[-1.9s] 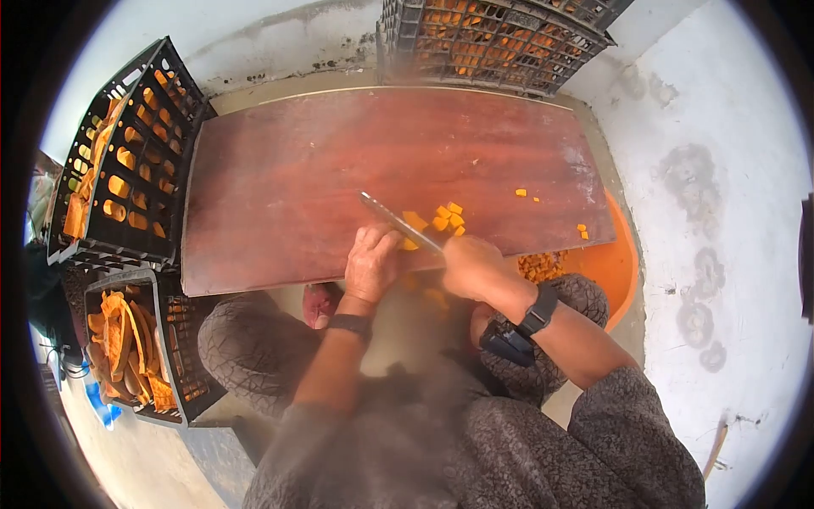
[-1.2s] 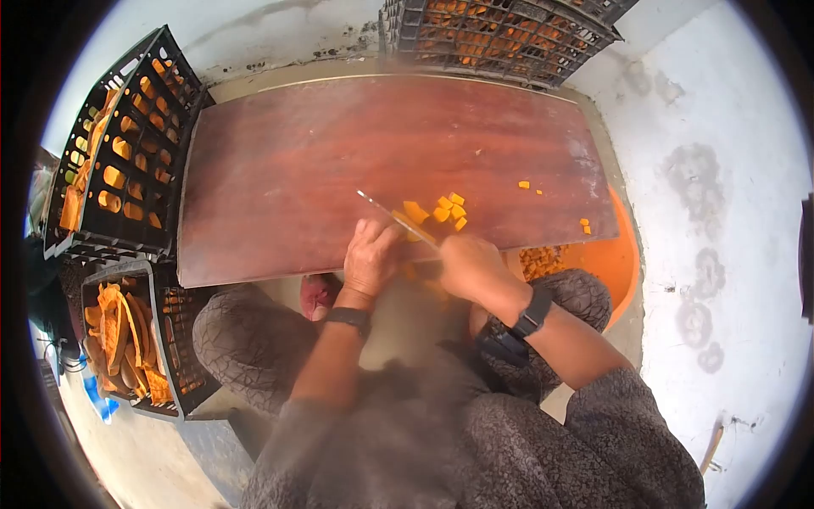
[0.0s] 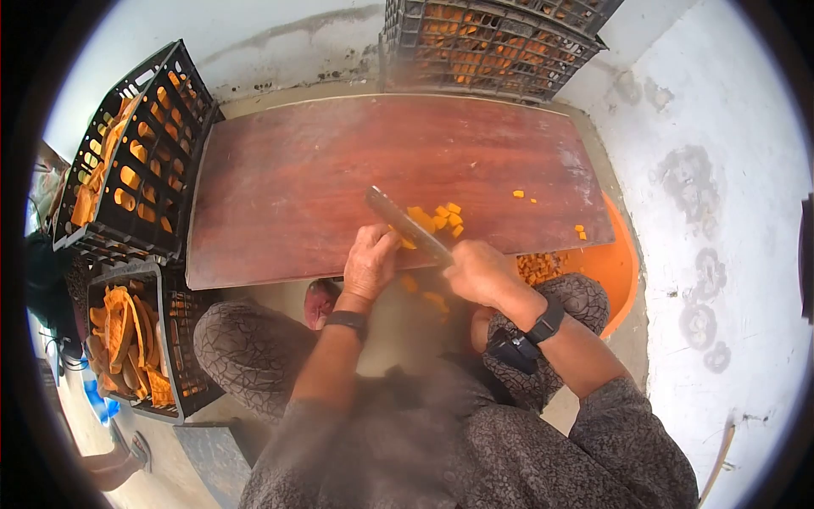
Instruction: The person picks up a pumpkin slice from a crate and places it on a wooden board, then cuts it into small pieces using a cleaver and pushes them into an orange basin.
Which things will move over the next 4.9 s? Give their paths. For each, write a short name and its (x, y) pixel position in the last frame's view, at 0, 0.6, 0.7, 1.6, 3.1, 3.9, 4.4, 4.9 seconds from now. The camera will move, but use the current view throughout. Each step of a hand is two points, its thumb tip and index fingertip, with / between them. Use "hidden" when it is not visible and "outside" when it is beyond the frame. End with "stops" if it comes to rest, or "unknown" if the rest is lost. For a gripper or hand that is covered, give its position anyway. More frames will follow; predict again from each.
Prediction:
steel cleaver: (412, 229) (405, 226) (405, 223) (389, 219) (394, 221) (470, 208) (467, 220) (478, 220)
pumpkin piece: (401, 238) (401, 238) (400, 238) (400, 234) (401, 235) (405, 232) (420, 225) (394, 223)
flat pumpkin slice: (421, 218) (421, 218) (421, 218) (421, 218) (421, 218) (421, 218) (432, 220) (401, 217)
left hand: (395, 245)/(396, 238) (393, 244)/(396, 237) (393, 243)/(397, 237) (397, 244)/(400, 235) (395, 237)/(396, 234) (413, 244)/(402, 215) (432, 238)/(435, 215) (405, 238)/(407, 209)
right hand: (447, 270)/(457, 268) (449, 266)/(454, 261) (450, 267)/(454, 266) (422, 261)/(427, 255) (432, 265)/(432, 261) (471, 256)/(474, 264) (468, 269)/(469, 274) (475, 266)/(477, 274)

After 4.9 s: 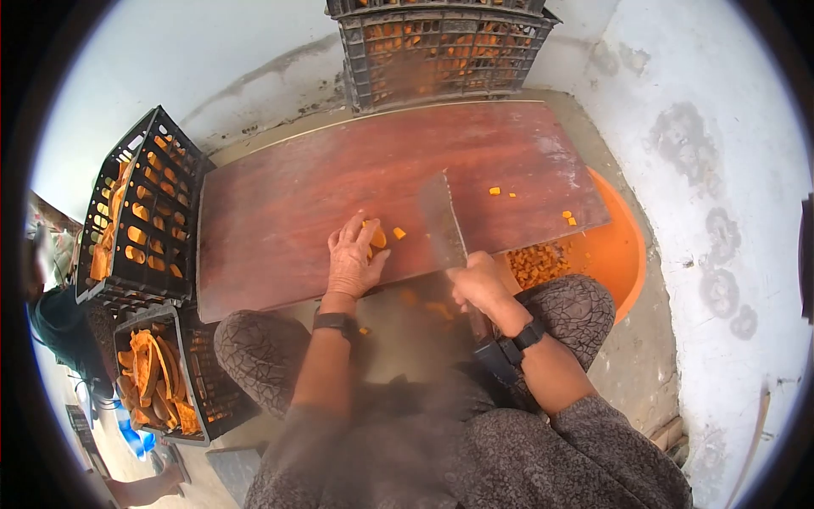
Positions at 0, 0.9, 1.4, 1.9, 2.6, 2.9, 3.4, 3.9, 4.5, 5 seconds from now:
steel cleaver: (445, 225) (438, 233) (436, 235) (428, 234) (411, 242) (406, 241) (384, 225) (404, 228) (402, 239) (392, 237)
pumpkin piece: (369, 242) (361, 236) (378, 230) (398, 243) (395, 246) (394, 245) (391, 245) (395, 243) hidden hidden
left hand: (382, 254)/(378, 226) (372, 246)/(361, 225) (383, 236)/(380, 225) (399, 254)/(399, 239) (397, 257)/(403, 243) (396, 257)/(400, 244) (396, 255)/(397, 249) (399, 255)/(397, 246) (394, 260)/(395, 251) (391, 258)/(395, 249)
right hand: (449, 271)/(453, 279) (445, 273)/(453, 290) (448, 277)/(456, 286) (444, 279)/(455, 282) (434, 283)/(447, 286) (434, 283)/(445, 284) (418, 266)/(419, 263) (429, 269)/(439, 272) (431, 280)/(444, 286) (433, 278)/(436, 283)

